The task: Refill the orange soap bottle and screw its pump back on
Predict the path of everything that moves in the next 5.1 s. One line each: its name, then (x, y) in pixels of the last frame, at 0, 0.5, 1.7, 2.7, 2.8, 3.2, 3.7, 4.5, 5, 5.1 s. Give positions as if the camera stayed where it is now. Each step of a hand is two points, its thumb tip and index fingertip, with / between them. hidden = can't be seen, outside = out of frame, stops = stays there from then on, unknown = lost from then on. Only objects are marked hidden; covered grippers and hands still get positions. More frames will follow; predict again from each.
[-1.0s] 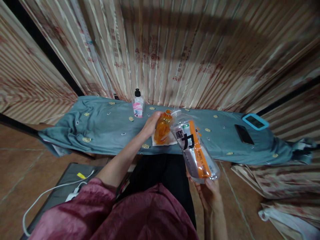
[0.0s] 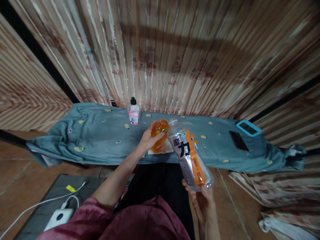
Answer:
large clear bottle with silver and orange label: (190, 157) (183, 155) (126, 128) (130, 130) stops
orange pump with dip tube: (194, 142) (194, 142) (194, 142) (196, 146) (201, 150) hidden hidden (179, 109) (165, 115) (165, 115)
left hand: (164, 133)/(160, 122) (160, 133)/(157, 122) (135, 136)/(123, 126) (134, 143)/(117, 130) (131, 146)/(115, 133) (147, 155)/(141, 141) (165, 142)/(155, 124) (165, 140)/(159, 127) stops
right hand: (200, 182)/(196, 171) (203, 182)/(192, 170) (153, 163)/(153, 159) (199, 152)/(200, 153) (204, 157)/(206, 158) unknown

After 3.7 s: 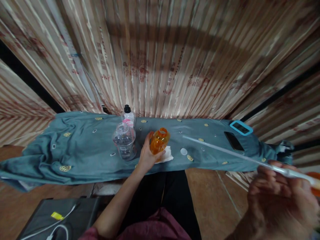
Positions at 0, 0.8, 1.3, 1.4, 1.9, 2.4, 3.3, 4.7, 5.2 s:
orange pump with dip tube: hidden (180, 119) (167, 126) (166, 126) stops

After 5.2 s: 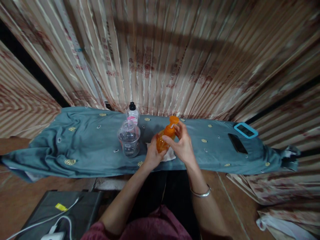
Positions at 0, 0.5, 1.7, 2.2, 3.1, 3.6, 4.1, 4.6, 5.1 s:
right hand: (163, 135)/(172, 122) (163, 131)/(169, 129) (163, 132)/(167, 127) (166, 134)/(165, 127) (164, 135)/(165, 126) (166, 135)/(166, 127) stops

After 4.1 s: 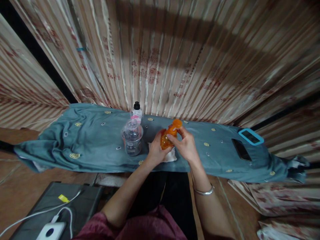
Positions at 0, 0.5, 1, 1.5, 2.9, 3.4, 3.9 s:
white paper tissue: (170, 156) (170, 156) (170, 156) (170, 156) (168, 157) (193, 144) (173, 134)
right hand: (167, 134)/(169, 129) (166, 134)/(170, 129) (166, 133)/(169, 130) (166, 133)/(167, 129) (170, 155)/(167, 155) (192, 143)/(190, 140) (164, 129)/(166, 128)

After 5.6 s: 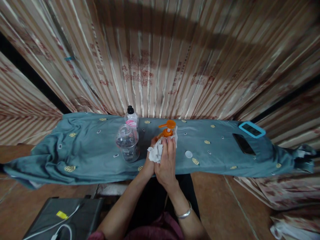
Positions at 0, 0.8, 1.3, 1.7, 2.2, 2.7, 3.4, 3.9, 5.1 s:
orange soap bottle: (162, 139) (157, 153) (169, 143) (173, 138) (168, 140) (165, 139) (165, 139) (167, 142) (165, 144)
orange pump with dip tube: (169, 130) (160, 138) (174, 129) (178, 125) (171, 126) (170, 128) (170, 128) (174, 128) (170, 130)
white paper tissue: (159, 148) (171, 153) (172, 160) (173, 157) (174, 154) (178, 138) (175, 139) (178, 140) (179, 141)
left hand: (161, 141)/(165, 136) (164, 162)/(153, 142) (174, 151)/(166, 136) (177, 146)/(170, 133) (173, 145)/(165, 134) (170, 147)/(162, 134) (166, 146)/(160, 133) (166, 150)/(160, 136) (167, 153)/(159, 138)
right hand: (158, 157)/(165, 141) (169, 149)/(170, 146) (162, 164)/(172, 142) (165, 154)/(175, 139) (173, 158)/(173, 153) (177, 140)/(176, 131) (172, 147)/(177, 134) (174, 148)/(179, 135) (177, 149)/(178, 138)

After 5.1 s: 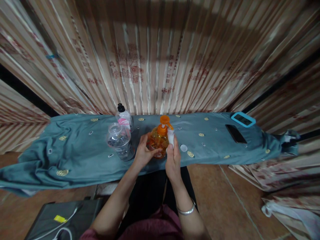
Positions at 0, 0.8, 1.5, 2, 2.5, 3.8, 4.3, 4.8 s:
orange soap bottle: (158, 141) (156, 137) (155, 137) (158, 135) (152, 131) (174, 123) (180, 118) (181, 116)
orange pump with dip tube: (163, 126) (160, 124) (163, 123) (162, 119) (151, 108) (183, 109) (191, 102) (193, 101)
white paper tissue: (171, 136) (167, 136) (165, 135) (166, 146) hidden (158, 150) stops
left hand: (161, 149)/(153, 135) (158, 144)/(150, 133) (153, 146)/(151, 135) (163, 144)/(153, 135) (161, 138)/(149, 129) (177, 135)/(167, 121) (167, 148)/(166, 136) (160, 153)/(161, 142)
right hand: (170, 144)/(171, 133) (161, 147)/(169, 136) (157, 149)/(167, 135) (161, 151)/(165, 144) unknown

